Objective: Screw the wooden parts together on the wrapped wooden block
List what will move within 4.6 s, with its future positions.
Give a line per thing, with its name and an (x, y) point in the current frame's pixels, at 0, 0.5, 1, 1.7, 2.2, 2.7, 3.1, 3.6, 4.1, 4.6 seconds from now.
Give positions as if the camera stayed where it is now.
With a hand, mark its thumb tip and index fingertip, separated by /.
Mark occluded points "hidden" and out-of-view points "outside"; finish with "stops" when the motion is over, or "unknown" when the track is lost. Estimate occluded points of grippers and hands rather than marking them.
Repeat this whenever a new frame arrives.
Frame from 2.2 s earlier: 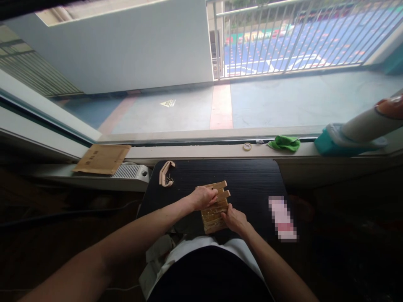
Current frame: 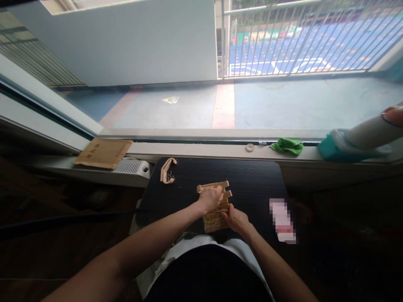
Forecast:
black-handled screwdriver: hidden hidden hidden hidden (232, 207) (218, 197) (213, 196) (215, 194) (215, 197) (219, 197)
left hand: (222, 193)/(219, 193) (219, 194)/(216, 195) (221, 201)/(217, 200) (219, 196)/(216, 196) (218, 197)/(216, 194) (211, 200)/(210, 195) (208, 203)/(209, 200) stops
right hand: (224, 213)/(228, 211) (224, 213)/(229, 211) (224, 213)/(228, 211) (224, 212)/(229, 210) (230, 209)/(231, 210) (220, 194)/(219, 195) (217, 194)/(220, 199) (218, 192)/(220, 197) (217, 195)/(219, 198) (219, 197)/(223, 201)

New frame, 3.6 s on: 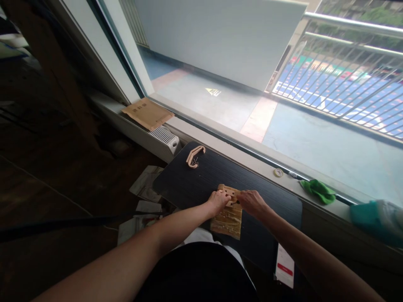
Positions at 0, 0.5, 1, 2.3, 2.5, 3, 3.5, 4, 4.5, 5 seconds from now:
black-handled screwdriver: (237, 200) (236, 202) (239, 204) (235, 204) (233, 204) (235, 204) (233, 203) (244, 211) (240, 206) (239, 205)
right hand: (242, 199)/(240, 204) (239, 202)/(238, 205) (240, 204)/(240, 209) (238, 204)/(238, 208) (237, 205)/(237, 209) (237, 205)/(237, 209) (238, 206)/(237, 210) (245, 212)/(243, 211) (242, 208)/(241, 210) (242, 208)/(241, 210)

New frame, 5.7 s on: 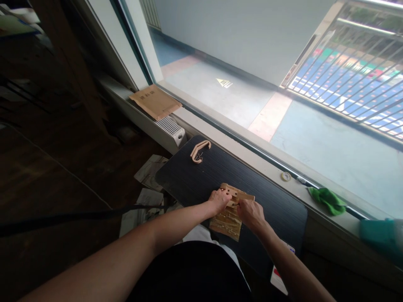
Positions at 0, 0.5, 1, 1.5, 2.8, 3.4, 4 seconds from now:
right hand: (240, 206)/(240, 210) (240, 205)/(240, 211) (240, 204)/(238, 208) (241, 207)/(240, 209) (242, 206)/(240, 209) (242, 207)/(241, 211) (245, 211)/(244, 219)

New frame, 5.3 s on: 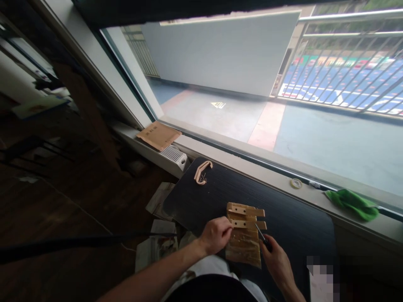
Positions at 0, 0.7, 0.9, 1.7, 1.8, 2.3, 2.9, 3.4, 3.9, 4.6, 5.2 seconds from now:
black-handled screwdriver: (263, 237) (252, 244) (252, 243) (252, 242) (253, 243) (251, 241) (250, 240) (239, 233) (237, 233) (237, 230) hidden
small dark screw: hidden hidden hidden hidden (211, 170) (225, 217) (224, 208) (231, 201) (226, 215) (230, 209) hidden
left hand: (228, 227)/(231, 229) (208, 177)/(206, 176) (208, 175)/(207, 175) (210, 172)/(209, 172) (211, 174)/(210, 174) (225, 219)/(227, 218) (224, 210)/(226, 209) (231, 201)/(233, 201) (223, 213)/(224, 213) (227, 211)/(230, 211) (238, 219)/(240, 221)
right hand: (260, 239)/(260, 236) (252, 246)/(248, 246) (252, 247)/(248, 245) (252, 245)/(249, 245) (252, 245)/(250, 245) (253, 248)/(250, 242) (251, 252)/(251, 244) (236, 258)/(240, 234) stops

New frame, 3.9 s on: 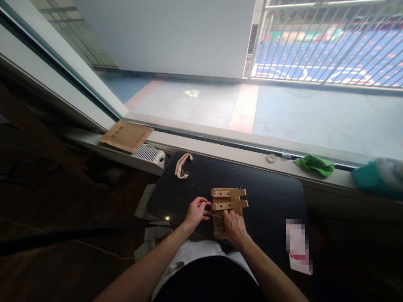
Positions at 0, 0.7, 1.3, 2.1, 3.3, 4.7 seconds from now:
black-handled screwdriver: (222, 216) (221, 214) hidden hidden (226, 208) (222, 201)
left hand: (205, 202)/(206, 201) (208, 199)/(211, 198) (220, 204)/(222, 205) stops
right hand: (224, 237)/(225, 217) (224, 238)/(225, 217) (224, 237)/(226, 216) (223, 236)/(225, 215) (229, 211)/(227, 211) (224, 205)/(225, 207)

